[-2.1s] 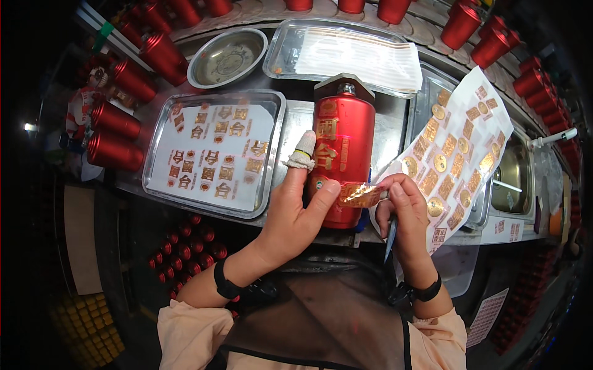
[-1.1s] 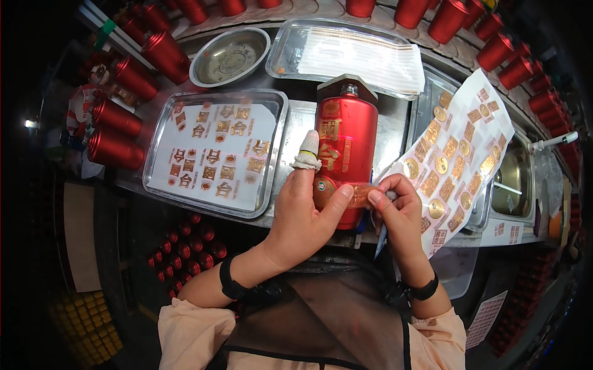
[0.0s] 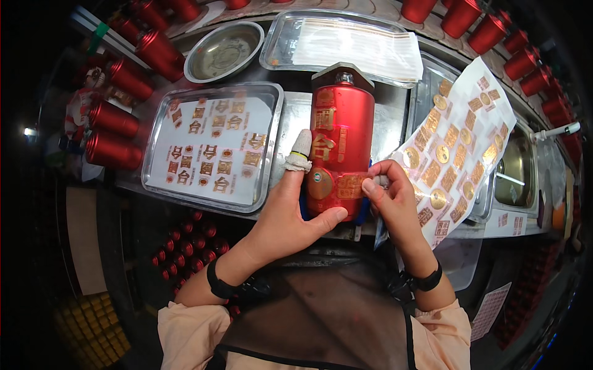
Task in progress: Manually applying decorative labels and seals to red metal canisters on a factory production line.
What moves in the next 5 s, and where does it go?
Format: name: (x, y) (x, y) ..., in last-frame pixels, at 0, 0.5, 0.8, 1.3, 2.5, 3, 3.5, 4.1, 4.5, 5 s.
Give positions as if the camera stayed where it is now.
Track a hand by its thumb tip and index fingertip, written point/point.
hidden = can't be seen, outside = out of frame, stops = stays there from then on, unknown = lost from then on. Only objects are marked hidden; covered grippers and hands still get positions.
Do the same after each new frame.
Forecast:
dark blue squeegee: (381, 234) (380, 232) (380, 233) (381, 234) (378, 233) (375, 237) (377, 234) (382, 239) (377, 249) (379, 242)
left hand: (341, 211)/(311, 142) (340, 200)/(309, 139) (342, 204)/(308, 135) (319, 237)/(317, 188) (332, 212)/(322, 164) (331, 197)/(305, 133) (326, 187)/(302, 138) (327, 185)/(301, 136) (336, 169)/(317, 136) (344, 181)/(319, 138)
right hand: (364, 182)/(369, 173) (364, 179)/(370, 173) (365, 180)/(370, 173) (364, 180)/(370, 174) (366, 182)/(365, 173) (367, 188)/(365, 178) (353, 183)/(365, 172) (357, 190)/(364, 184) (356, 196)/(361, 202) (358, 189)/(363, 196)

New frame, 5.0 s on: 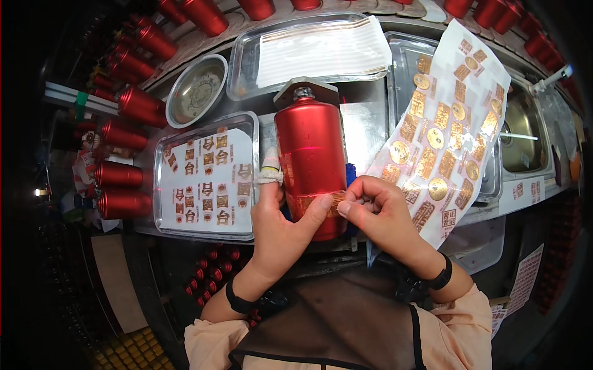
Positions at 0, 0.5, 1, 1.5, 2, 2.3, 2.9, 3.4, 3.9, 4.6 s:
dark blue squeegee: (372, 253) (377, 250) (377, 253) (373, 248) (370, 245) (376, 246) (377, 241) (378, 240) (384, 244) (382, 238)
left hand: (325, 198)/(295, 159) (324, 206)/(295, 167) (318, 204)/(291, 158) (328, 209)/(292, 161) (324, 198)/(294, 159) (327, 202)/(296, 161) (330, 210)/(296, 166) (323, 196)/(291, 159) (323, 196)/(291, 158) (328, 188)/(297, 162)
right hand: (341, 203)/(348, 208) (344, 204)/(349, 207) (346, 207)/(350, 210) (341, 200)/(349, 206) (333, 197)/(355, 195) (333, 211)/(356, 194) (335, 195)/(354, 193) (337, 190)/(351, 192) (341, 206)/(352, 195) (340, 202)/(353, 193)

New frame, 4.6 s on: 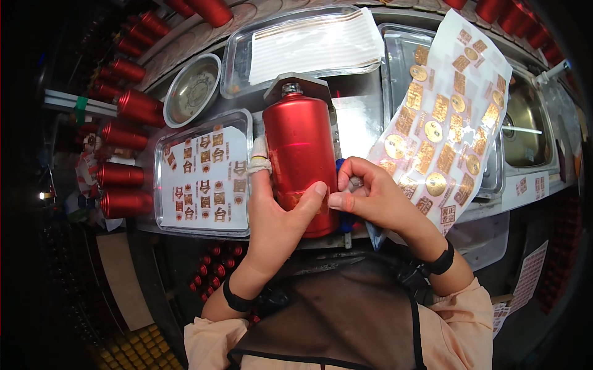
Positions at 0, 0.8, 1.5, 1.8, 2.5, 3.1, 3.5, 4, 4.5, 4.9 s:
gold label with round seal: (298, 201) (306, 201) (304, 201) (307, 201) (305, 201) (309, 200) (314, 198) (311, 198) (315, 197) (319, 197)
dark blue squeegee: (375, 235) (372, 248) (367, 240) (372, 239) (370, 243) (377, 238) (387, 202) (355, 204) (339, 243) (364, 187)
left hand: (318, 184)/(288, 158) (320, 185)/(291, 164) (319, 198)/(286, 158) (322, 207)/(292, 164) (323, 206)/(291, 167) (328, 228)/(314, 182) (332, 241)/(330, 210) (312, 243)/(300, 206) (316, 235)/(279, 183) (313, 224)/(298, 181)
right hand: (332, 198)/(346, 189) (333, 202)/(341, 208) (324, 193)/(345, 195) (326, 191)/(347, 194) (327, 198)/(345, 194) (340, 197)/(343, 193) (384, 154)/(370, 168) (347, 200)/(356, 182) (347, 241)/(338, 235) (356, 182)/(369, 165)

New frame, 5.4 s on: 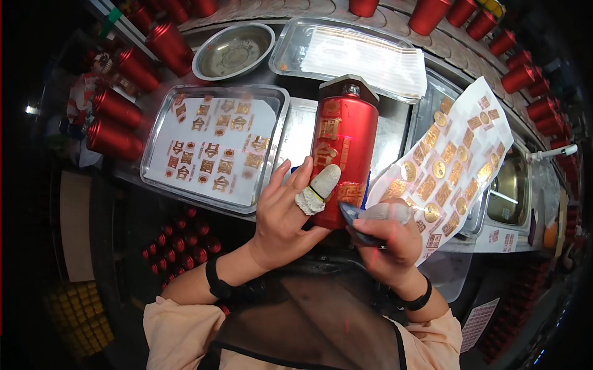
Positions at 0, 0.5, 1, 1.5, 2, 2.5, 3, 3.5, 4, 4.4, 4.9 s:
gold label with round seal: (341, 191) (337, 192) (335, 194) (341, 195) (345, 197) (338, 193) (340, 196) (344, 195) (334, 194) (333, 195) (326, 192)
dark blue squeegee: (359, 225) (377, 214) (370, 242) (368, 206) (343, 231) (356, 208) (378, 206) (384, 201) (371, 209) (375, 211) (377, 188)
left hand: (330, 219)/(333, 175) (319, 219)/(336, 188) (313, 217)/(327, 176) (323, 218)/(324, 172) (323, 215)/(319, 162) (323, 216)/(322, 166) (321, 219)/(323, 167) (331, 224)/(327, 167) (328, 224)/(329, 172) (327, 227)/(326, 170) (323, 224)/(318, 165)
right hand: (359, 227)/(362, 219) (372, 222)/(381, 214) (365, 246)/(370, 235) (365, 216)/(370, 206) (353, 236)/(346, 226) (357, 231)/(361, 216) (376, 194)/(389, 189) (381, 189)/(390, 187) (371, 200)/(385, 192) (370, 206)/(383, 194) (371, 185)/(386, 174)

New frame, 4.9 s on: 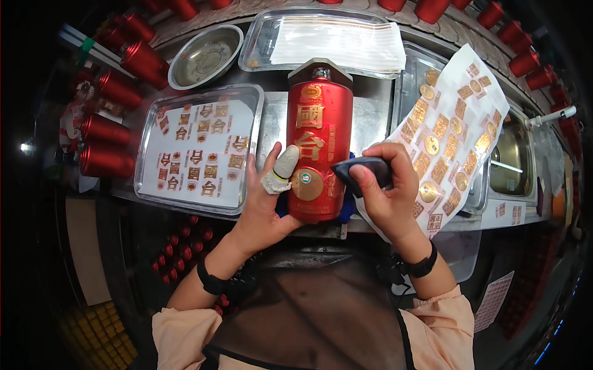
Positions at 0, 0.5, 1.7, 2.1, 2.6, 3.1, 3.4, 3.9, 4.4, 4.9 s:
gold label with round seal: (310, 184) (313, 183) hidden (314, 182) (327, 182) (326, 178) (329, 180) (325, 182) (332, 184) (336, 182)
dark blue squeegee: (361, 173) (351, 209) hidden (354, 245) (350, 257) (357, 249) (361, 244) (348, 257) (390, 187) (417, 131)
right hand: (354, 170)/(369, 157) (348, 213)/(357, 207) (337, 219)/(332, 203) (355, 205)/(354, 185) (351, 222)/(354, 200) (326, 217)/(320, 193) (356, 241)/(348, 232) (345, 221)/(343, 199) (352, 217)/(351, 197) (406, 84)/(405, 87)

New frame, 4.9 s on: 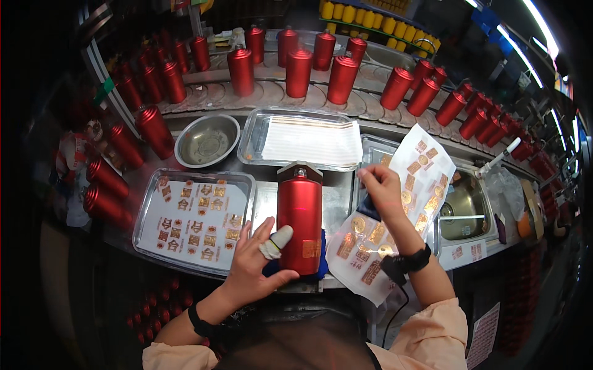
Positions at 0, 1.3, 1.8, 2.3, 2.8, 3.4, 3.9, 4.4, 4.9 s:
dark blue squeegee: (370, 207) (453, 228) (451, 220) (452, 189) (369, 145) (355, 142) (336, 132) (340, 199) (383, 275)
thin gold decal strip: hidden hidden hidden (314, 122) (314, 122) (314, 121) (317, 119) (287, 158) (336, 264)
left hand: (295, 272)/(285, 231) (237, 217)/(233, 197) (232, 217)/(228, 200) (236, 216)/(231, 199) (245, 216)/(239, 197) (233, 217)/(230, 200) (219, 175)/(221, 167) (263, 145)/(273, 130) (299, 260)/(308, 219)
right hand: (360, 174)/(359, 176) (454, 215)/(456, 217) (452, 204)/(456, 209) (456, 162)/(456, 171) (359, 124)/(364, 119) (343, 124)/(347, 123) (328, 108)/(331, 107) (328, 155)/(330, 150) (371, 241)/(364, 232)

